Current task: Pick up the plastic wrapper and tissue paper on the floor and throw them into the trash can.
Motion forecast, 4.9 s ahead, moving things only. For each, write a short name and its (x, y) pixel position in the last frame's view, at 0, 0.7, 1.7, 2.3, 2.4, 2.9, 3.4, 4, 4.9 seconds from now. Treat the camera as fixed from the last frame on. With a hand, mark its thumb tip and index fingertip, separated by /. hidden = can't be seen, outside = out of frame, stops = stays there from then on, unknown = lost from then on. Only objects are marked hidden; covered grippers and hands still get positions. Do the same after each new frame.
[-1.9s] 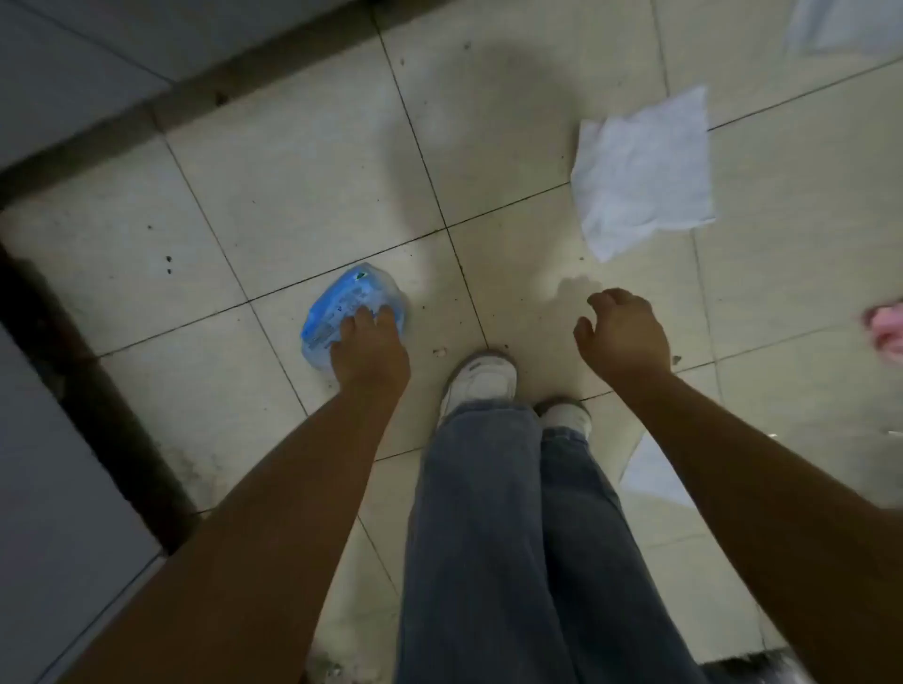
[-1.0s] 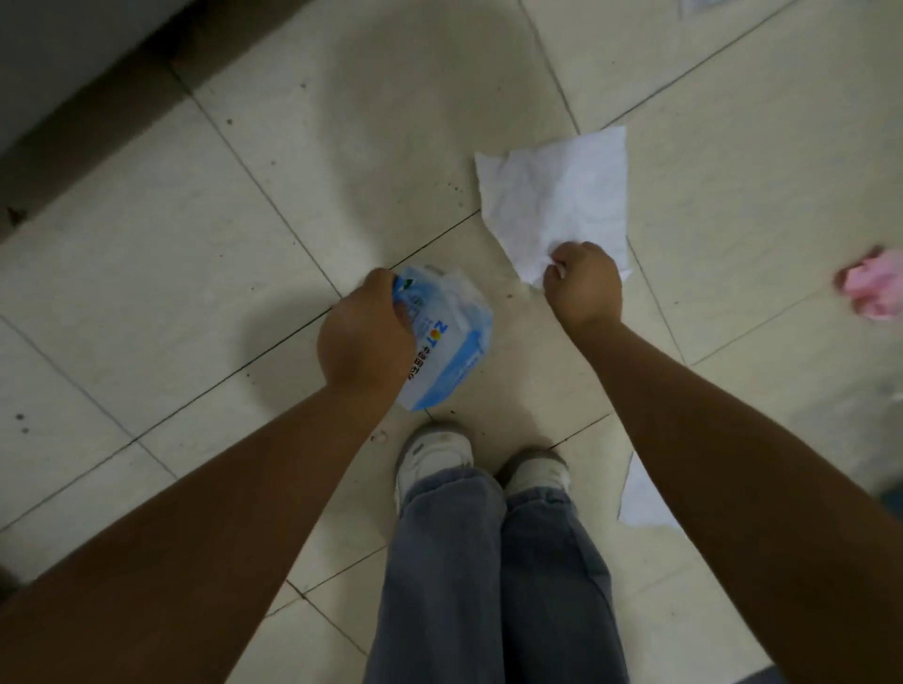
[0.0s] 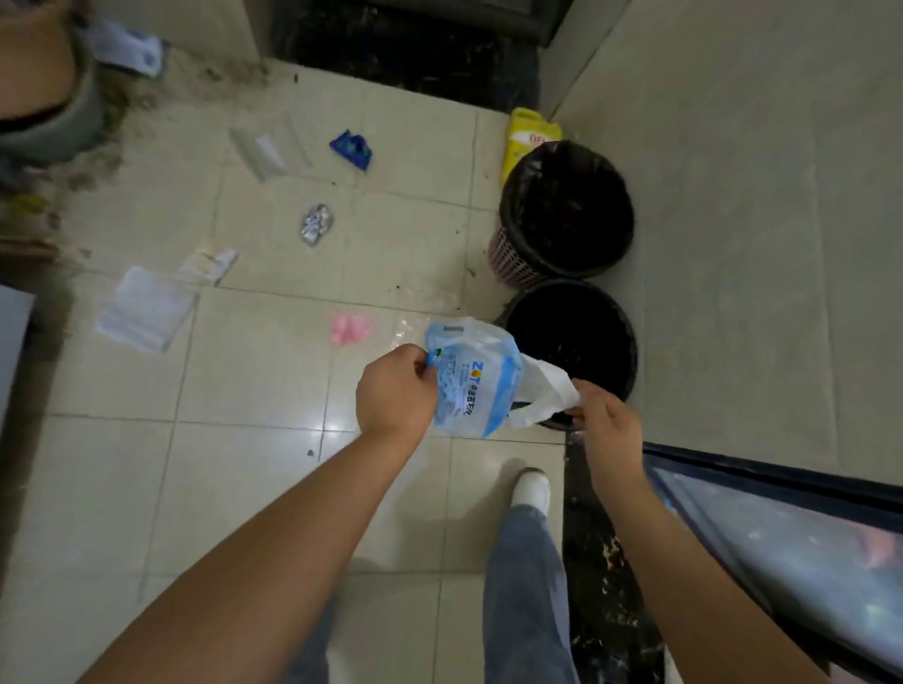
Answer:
light blue and white plastic wrapper: (471, 375) (584, 334) hidden hidden hidden hidden hidden hidden hidden
white tissue: (545, 391) (591, 359) (545, 352) stops
clear plastic film: (418, 324) (418, 324) (418, 324) (418, 324) (418, 324) (420, 362) (431, 384) (610, 270) (559, 319)
small white tissue: (389, 466) (389, 466) (389, 466) (389, 466) (389, 466) (381, 464) (397, 454) (660, 384) (590, 345)
left hand: (423, 360)/(422, 372) (572, 362)/(553, 352) (355, 298)/(371, 262) (368, 368)/(383, 357) (374, 379)/(389, 365) (381, 393)/(393, 384) (394, 357)/(415, 360) (589, 310)/(590, 330) (550, 332)/(551, 331)
right hand: (582, 395)/(560, 393) (627, 376)/(621, 366) (403, 321)/(437, 301) (386, 435)/(408, 437) (393, 440)/(421, 442) (415, 461)/(413, 461) (427, 457)/(426, 444) (705, 417)/(674, 405) (578, 363)/(574, 352)

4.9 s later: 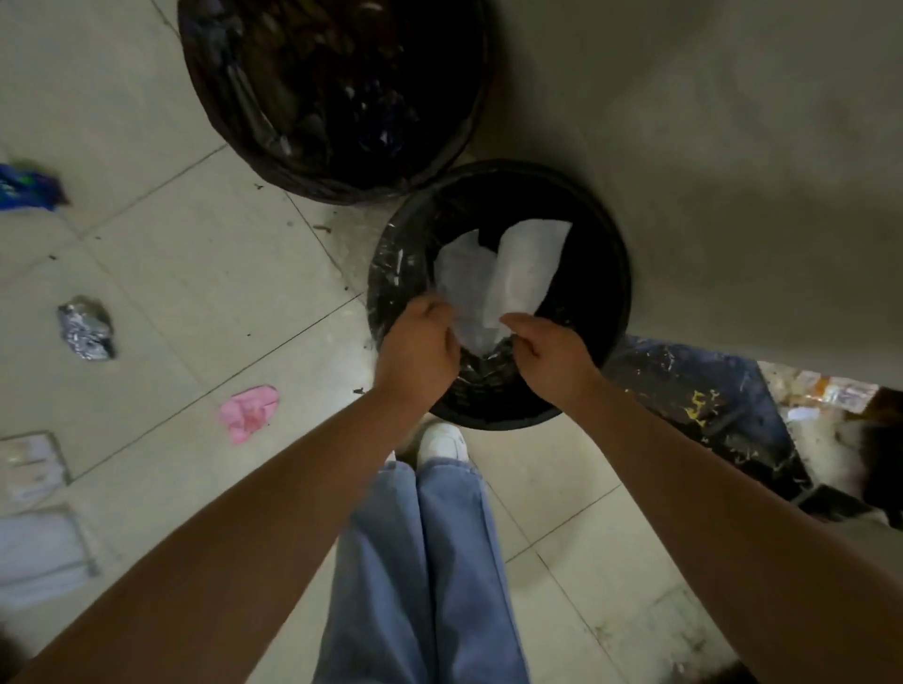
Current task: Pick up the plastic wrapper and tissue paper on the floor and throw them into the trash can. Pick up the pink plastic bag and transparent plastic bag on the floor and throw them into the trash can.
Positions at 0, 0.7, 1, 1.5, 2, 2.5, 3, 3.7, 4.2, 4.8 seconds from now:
clear plastic film: (444, 289) (478, 298) (461, 297) hidden hidden hidden hidden hidden hidden hidden
small white tissue: (525, 271) (471, 290) stops
thin white tissue sheet: (42, 556) (42, 556) (42, 556) (42, 556) (42, 556) (42, 556) (48, 539) (67, 551) (126, 395) (511, 287)
crumpled pink scrap: (250, 412) (250, 412) (250, 412) (250, 412) (250, 412) (250, 412) (206, 425) (90, 507) (321, 456) (598, 336)
left hand: (443, 325)/(448, 309) (455, 331)/(450, 321) (416, 356)/(408, 309) outside outside (46, 566)/(29, 547) (51, 555)/(39, 543) outside outside (477, 324)/(468, 298)
right hand: (518, 338)/(505, 311) (500, 385)/(496, 360) (457, 355)/(470, 320) outside outside (198, 478)/(198, 437) (184, 449)/(191, 447) (30, 547)/(45, 538) (199, 609)/(218, 538) (614, 354)/(593, 348)

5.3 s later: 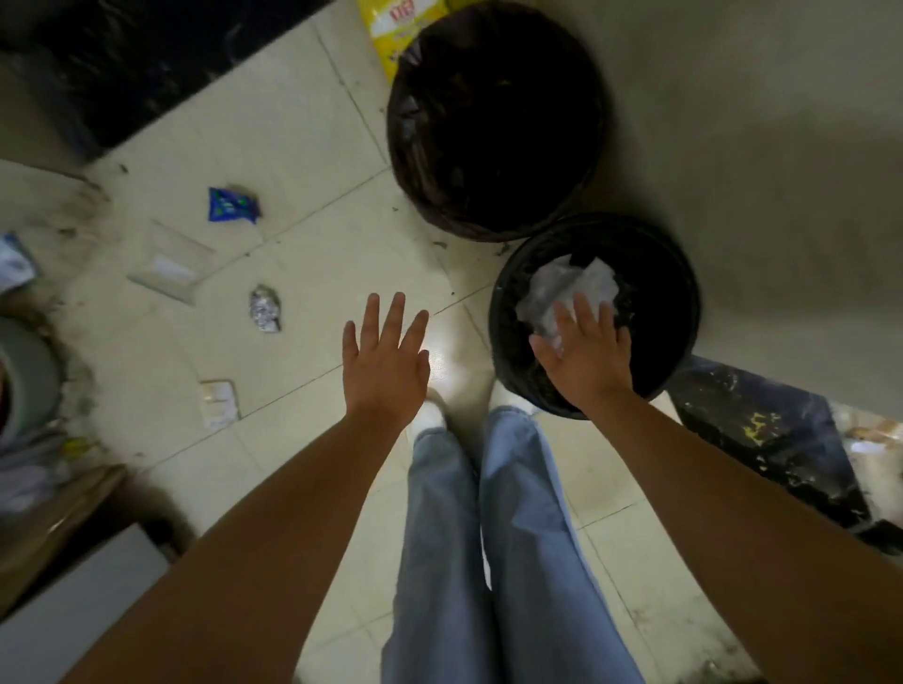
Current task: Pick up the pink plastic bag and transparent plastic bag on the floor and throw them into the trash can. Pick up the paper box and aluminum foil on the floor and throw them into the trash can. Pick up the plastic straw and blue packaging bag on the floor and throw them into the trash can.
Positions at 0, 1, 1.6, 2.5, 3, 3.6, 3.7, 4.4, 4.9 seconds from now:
beige and white paper packet: (219, 403) (219, 403) (223, 403) (197, 365) (549, 325) hidden hidden hidden hidden
crumpled aluminum foil: (265, 309) (265, 309) (274, 318) (340, 347) (617, 373) (584, 309) stops
left hand: (426, 343)/(419, 296) (153, 422)/(140, 423) (200, 409)/(202, 417) (162, 356)/(172, 364) (516, 310)/(507, 316) (464, 297)/(460, 253) (381, 285)/(371, 237) (41, 272)/(31, 265) (167, 297)/(172, 309)
right hand: (534, 336)/(558, 297) (198, 339)/(206, 306) (242, 313)/(245, 303) (276, 370)/(313, 331) (644, 385)/(669, 377) (586, 320)/(613, 273) (515, 292)/(539, 239) (138, 217)/(165, 190) (234, 211)/(254, 208)

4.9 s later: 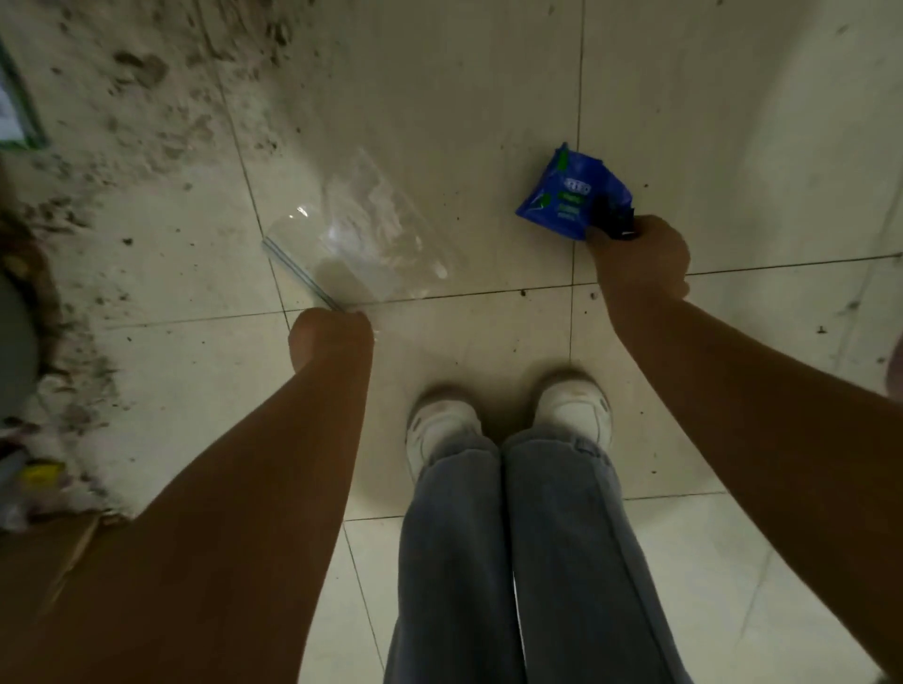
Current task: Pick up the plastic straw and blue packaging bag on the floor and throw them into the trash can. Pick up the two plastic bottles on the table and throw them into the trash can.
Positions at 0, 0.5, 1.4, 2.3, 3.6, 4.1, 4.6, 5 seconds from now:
clear zip bag: (360, 237) (372, 218) outside hidden hidden hidden hidden hidden
dark blue snack wrapper: (576, 196) (555, 238) outside outside stops
left hand: (357, 321)/(345, 331) (399, 294)/(381, 305) unknown
right hand: (592, 227)/(612, 227) (589, 270)/(596, 277) outside outside unknown

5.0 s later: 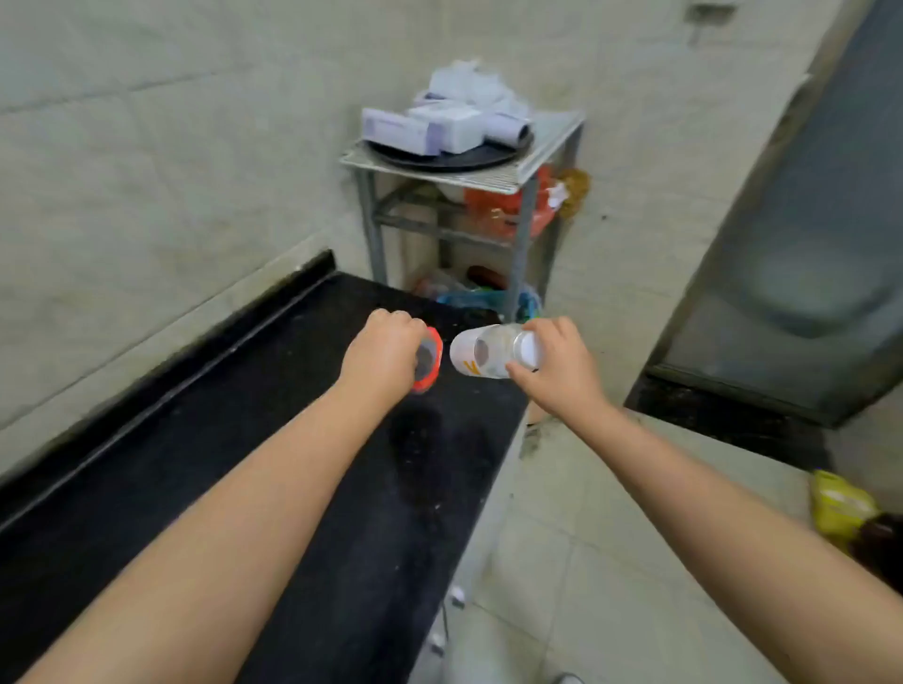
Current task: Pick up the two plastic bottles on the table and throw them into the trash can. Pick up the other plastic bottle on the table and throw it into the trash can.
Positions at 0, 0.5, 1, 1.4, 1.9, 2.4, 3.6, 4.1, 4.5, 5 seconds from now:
plastic bottle with red and blue label: (425, 358) outside outside outside outside stops
clear bottle with white label: (492, 351) outside outside outside hidden hidden hidden hidden hidden hidden
clear bottle with pink cap: hidden hidden hidden hidden hidden hidden outside outside (345, 580) outside
left hand: (405, 354)/(408, 336) outside outside outside outside outside/(876, 332) unknown
right hand: (509, 362)/(521, 328) outside outside outside outside outside unknown

